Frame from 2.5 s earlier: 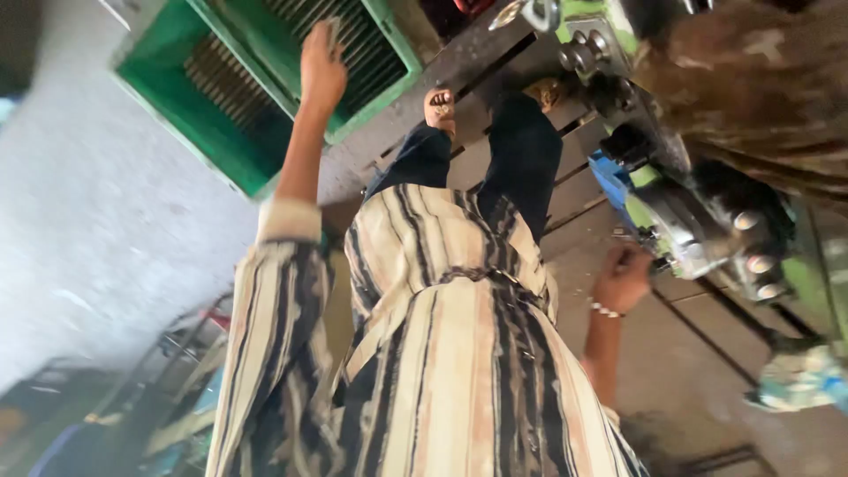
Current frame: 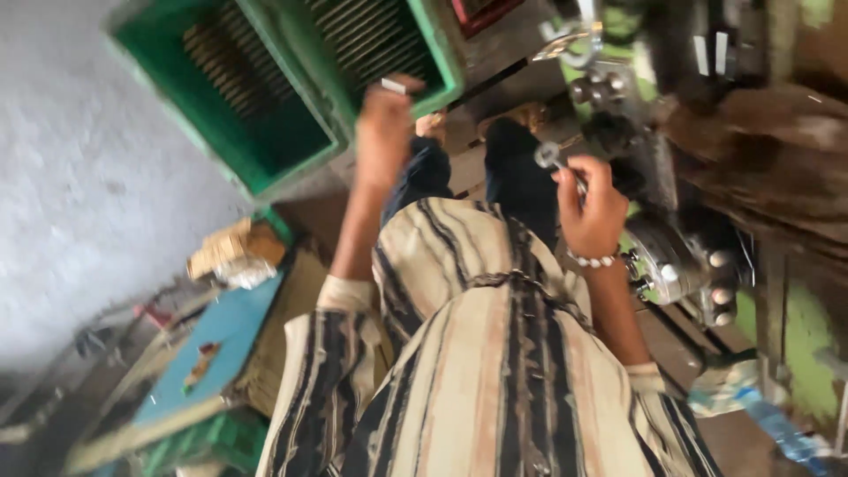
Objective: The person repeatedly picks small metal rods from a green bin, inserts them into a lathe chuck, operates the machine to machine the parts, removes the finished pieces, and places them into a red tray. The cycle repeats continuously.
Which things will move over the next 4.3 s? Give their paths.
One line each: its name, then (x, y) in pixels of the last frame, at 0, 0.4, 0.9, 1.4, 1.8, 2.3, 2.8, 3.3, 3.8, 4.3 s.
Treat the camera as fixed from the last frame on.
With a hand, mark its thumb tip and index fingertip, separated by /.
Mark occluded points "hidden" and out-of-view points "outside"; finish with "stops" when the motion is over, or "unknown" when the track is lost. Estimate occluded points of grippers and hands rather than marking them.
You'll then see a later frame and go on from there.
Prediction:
steel rod: (394, 86) (624, 180) (653, 193) (631, 180) (597, 189) (756, 243) (751, 281) (751, 281) (782, 299) (680, 195)
steel drive collar with screw: (549, 156) (645, 157) (648, 189) (638, 164) (653, 169) (732, 232) (724, 265) (723, 264) (733, 270) hidden
left hand: (401, 99)/(401, 100) (637, 199)/(646, 153) (649, 204)/(665, 170) (649, 182)/(655, 149) (646, 150)/(647, 164) (750, 261)/(788, 210) (712, 292)/(818, 274) (710, 298)/(799, 268) (738, 315)/(835, 286) (644, 294)/(682, 255)
right hand: (565, 171)/(574, 165) (683, 201)/(666, 187) (678, 228)/(658, 213) (670, 189)/(637, 199) (650, 214)/(675, 209) (765, 263)/(719, 241) (755, 269)/(705, 262) (743, 286)/(694, 269) (734, 281)/(692, 269) (603, 219)/(599, 237)

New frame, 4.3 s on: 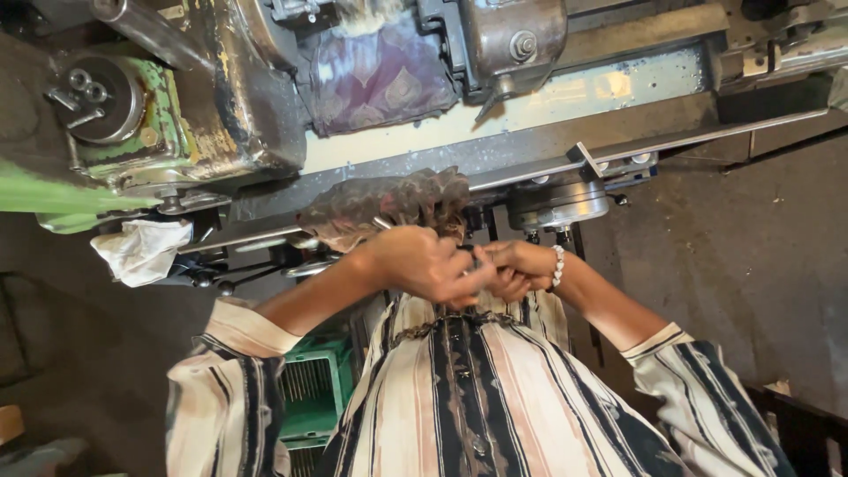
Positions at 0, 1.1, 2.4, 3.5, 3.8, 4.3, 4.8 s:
steel rod: (413, 240) (432, 196) (454, 147) (416, 25) (413, 28) (414, 4) outside
steel rod: hidden (403, 18) (403, 18) (406, 59) (396, 49) (394, 54) (384, 44)
steel drive collar with screw: hidden (430, 165) (468, 84) (368, 26) (372, 37) (373, 15) (361, 8)
steel drive collar with screw: hidden (363, 27) (363, 27) (360, 39) (371, 43) (359, 78) (349, 73)
tailstock lever with black knob: hidden outside outside (621, 23) (629, 14) (625, 9) (608, 12)
small steel wrench: hidden (480, 167) (492, 126) hidden hidden hidden hidden
left hand: (480, 295)/(474, 253) (469, 166)/(466, 184) (464, 114)/(451, 154) (391, 21)/(391, 17) (375, 42)/(372, 43) (369, 48)/(366, 49) (353, 38)/(355, 34)
right hand: (481, 257)/(491, 269) (482, 182)/(490, 165) (481, 131)/(511, 139) (656, 51)/(678, 43) (674, 20)/(690, 17) (673, 17)/(686, 13) (648, 34)/(659, 26)

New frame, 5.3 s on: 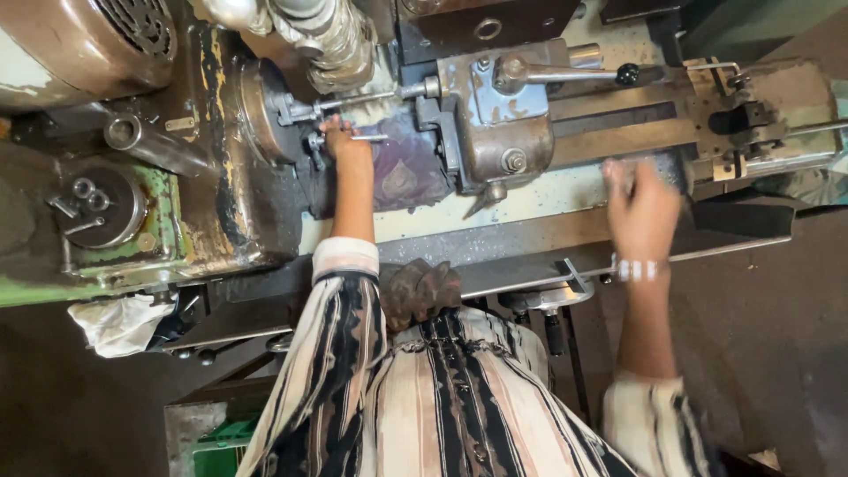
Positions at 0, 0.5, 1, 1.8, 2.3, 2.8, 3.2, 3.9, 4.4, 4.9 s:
steel rod: (352, 138) (353, 210) (352, 398) (304, 379) (309, 427) (304, 397) (233, 429) (289, 432) (296, 410) (162, 454)
steel drive collar with screw: (315, 142) (323, 165) (347, 352) (282, 328) (297, 379) (275, 371) (194, 385) (272, 381) (274, 390) (164, 449)
flat steel snap gauge: (572, 274) (533, 309) (362, 441) (378, 423) (317, 439) (308, 435) (378, 397) (307, 446) (311, 432) (482, 332)
left hand: (321, 118)/(327, 116) (319, 182)/(342, 172) (299, 382)/(373, 361) (275, 355)/(313, 342) (285, 401)/(323, 388) (274, 396)/(298, 380) (198, 416)/(232, 415) (237, 419)/(307, 376) (250, 399)/(288, 401) (146, 448)/(171, 446)
right hand: (608, 169)/(628, 189) (541, 292)/(536, 305) (390, 406)/(372, 403) (416, 396)/(394, 393) (353, 409)/(327, 405) (338, 413)/(325, 405) (380, 399)/(361, 380) (314, 440)/(304, 426) (344, 439)/(332, 433) (488, 311)/(486, 305)

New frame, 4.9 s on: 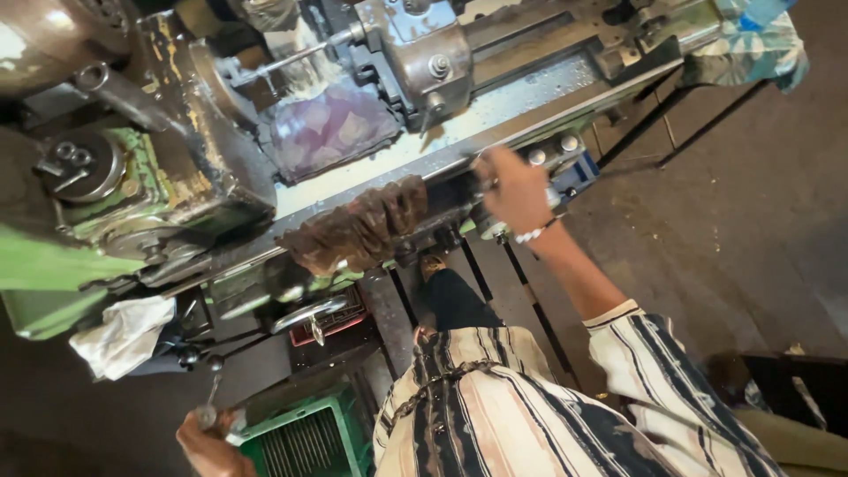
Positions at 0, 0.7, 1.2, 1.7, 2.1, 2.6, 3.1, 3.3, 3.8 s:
steel rod: (207, 417) (247, 408) (270, 402) (294, 334) (306, 337) (297, 349) (325, 341) (320, 340) (312, 340)
steel drive collar with screw: (207, 416) (247, 407) (270, 401) (296, 334) (310, 335) (332, 339) (331, 306) (339, 300) (468, 262)
flat steel snap gauge: (482, 170) (491, 134) stops
left hand: (191, 412)/(214, 409) (262, 376)/(276, 388) (282, 373)/(293, 388) (304, 311)/(310, 330) (312, 313)/(317, 331) (327, 321)/(322, 340) (332, 292)/(334, 306) (315, 299)/(339, 318) (317, 347)/(307, 340)
right hand: (484, 173)/(481, 164) (498, 157)/(503, 152) (483, 155)/(491, 152) (335, 311)/(337, 320) (336, 301)/(335, 312) (343, 313)/(352, 321) (356, 286)/(355, 292) (347, 296)/(350, 289) (463, 257)/(468, 253)

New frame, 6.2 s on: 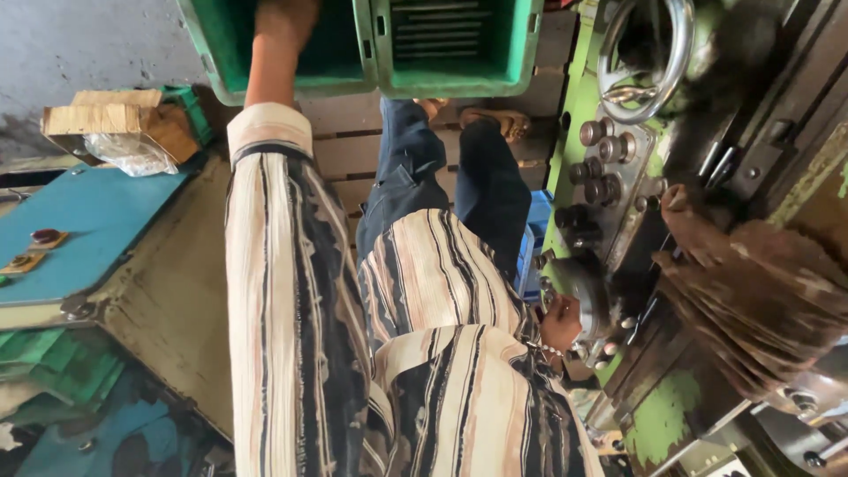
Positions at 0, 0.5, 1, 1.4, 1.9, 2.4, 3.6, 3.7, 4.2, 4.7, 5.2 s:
steel rod: hidden hidden (569, 117) (581, 213) (597, 242) (592, 284) (626, 286) (632, 292) outside (749, 308) (845, 83)
steel drive collar with screw: (547, 289) (534, 278) (563, 202) (649, 222) (647, 243) hidden (690, 288) (696, 291) outside (831, 333) outside
small steel wrench: hidden hidden hidden hidden hidden hidden hidden hidden outside (802, 368) hidden
right hand: (556, 294)/(559, 294) (543, 285)/(546, 286) (562, 219)/(566, 218) (622, 245)/(630, 247) (614, 258)/(622, 253) (546, 257)/(533, 266) (635, 295)/(653, 301) (644, 291)/(664, 297) outside (810, 374)/(779, 373) (781, 296)/(782, 307)

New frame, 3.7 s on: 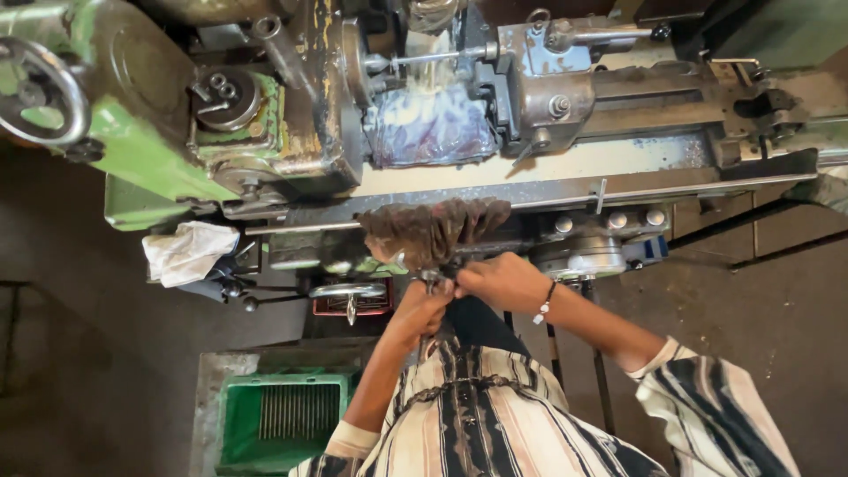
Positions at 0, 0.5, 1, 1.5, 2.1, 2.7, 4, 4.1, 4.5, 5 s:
steel rod: (427, 57) (427, 57) (427, 57) (427, 57) outside outside (496, 124) (495, 151) (498, 202) (491, 215)
steel rod: (425, 315) (454, 197) (505, 207) (467, 86) (453, 88) (454, 63) (488, 25) hidden hidden hidden
steel drive collar with screw: (395, 61) (395, 61) (395, 61) (395, 61) (460, 33) (440, 50) (482, 83) (502, 96) (515, 151) (469, 173)
steel drive collar with screw: (431, 276) (456, 166) (515, 159) (430, 71) (418, 87) (420, 60) (454, 27) hidden hidden hidden
flat steel snap gauge: (599, 195) (599, 195) (599, 195) (599, 195) (599, 195) (599, 195) (649, 171) (612, 172) (511, 221) (513, 213)
tailstock lever with black knob: (612, 34) (612, 34) (612, 34) (669, 39) (660, 39) (655, 54) (692, 30) hidden hidden hidden
small steel wrench: hidden (510, 179) (559, 169) hidden hidden hidden hidden hidden hidden hidden
left hand: (450, 280)/(451, 294) (481, 180)/(477, 194) (528, 172)/(525, 179) (456, 62)/(455, 61) (440, 66)/(436, 64) (427, 60)/(427, 59) (428, 126)/(450, 124) (440, 135)/(467, 141) (476, 169)/(509, 168) (489, 216)/(489, 194)
right hand: (461, 291)/(467, 278) (508, 181)/(542, 183) (560, 165)/(577, 179) (671, 66)/(693, 59) (677, 61)/(689, 60) (676, 76)/(689, 76) (619, 206)/(622, 211) (583, 210)/(581, 205) (511, 242)/(500, 222) (515, 223)/(513, 224)

